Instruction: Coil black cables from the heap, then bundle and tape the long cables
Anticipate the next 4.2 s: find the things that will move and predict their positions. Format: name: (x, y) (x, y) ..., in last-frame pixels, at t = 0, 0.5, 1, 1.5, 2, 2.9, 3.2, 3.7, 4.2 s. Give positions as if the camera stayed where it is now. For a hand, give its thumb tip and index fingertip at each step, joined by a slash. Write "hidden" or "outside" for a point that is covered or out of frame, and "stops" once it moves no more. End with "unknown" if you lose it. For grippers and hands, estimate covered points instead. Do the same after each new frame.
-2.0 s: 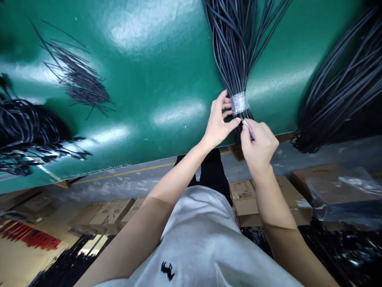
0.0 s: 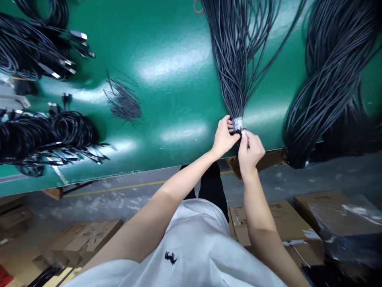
white utility knife: (244, 133) (241, 135) (241, 131) (239, 129) (242, 134) (240, 128) (239, 127) (264, 128) (271, 129)
clear tape band: (238, 124) (238, 124) (238, 124) (238, 124) (238, 124) (238, 124) (238, 122) (227, 125) (216, 128)
left hand: (237, 133)/(233, 112) (234, 133)/(237, 117) (235, 134)/(238, 116) (239, 132)/(236, 117) (239, 128)/(239, 116) (236, 131)/(235, 120) (236, 131)/(235, 120) (230, 133)/(227, 124) (212, 127)/(213, 127)
right hand: (244, 130)/(242, 126) (242, 138)/(241, 132) (240, 134)/(241, 129) (239, 130)/(240, 125) (244, 135)/(243, 130) (239, 131)/(242, 126) (239, 130)/(241, 126) (267, 132)/(268, 123) (258, 129)/(258, 125)

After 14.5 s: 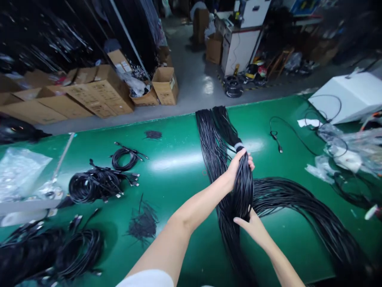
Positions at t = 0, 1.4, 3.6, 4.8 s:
long black cable bundle with tape band: (243, 179) (201, 185) (234, 169) (182, 193)
left hand: (246, 148)/(251, 153) (281, 183)/(284, 191) outside (240, 258)/(246, 254)
right hand: (235, 216)/(237, 201) outside outside outside

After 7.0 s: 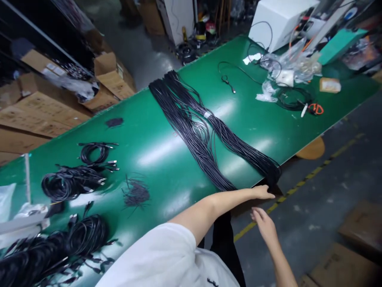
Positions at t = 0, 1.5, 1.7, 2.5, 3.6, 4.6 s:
white utility knife: (304, 110) (279, 122) (240, 123) (222, 115) (221, 120) (217, 119)
left hand: (281, 202)/(275, 192) (215, 129)/(210, 129) unknown
right hand: (253, 212)/(249, 210) (279, 126)/(279, 125) (242, 128)/(240, 128) (220, 124)/(221, 119) (221, 122)/(220, 124) (218, 120)/(217, 121)

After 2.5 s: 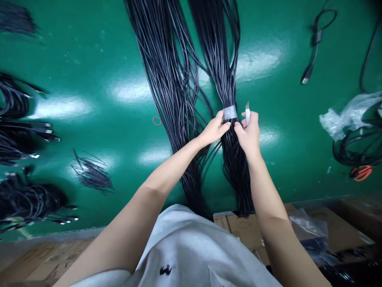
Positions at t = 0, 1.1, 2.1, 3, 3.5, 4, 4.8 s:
white utility knife: (248, 114) (239, 130) (235, 123) (255, 101) (239, 126) (235, 126) (234, 119)
right hand: (235, 124)/(242, 115) (238, 129)/(237, 127) (236, 124)/(235, 119) (254, 113)/(251, 105) (239, 127)/(238, 122) (234, 127)/(233, 123) (234, 122)/(234, 116)

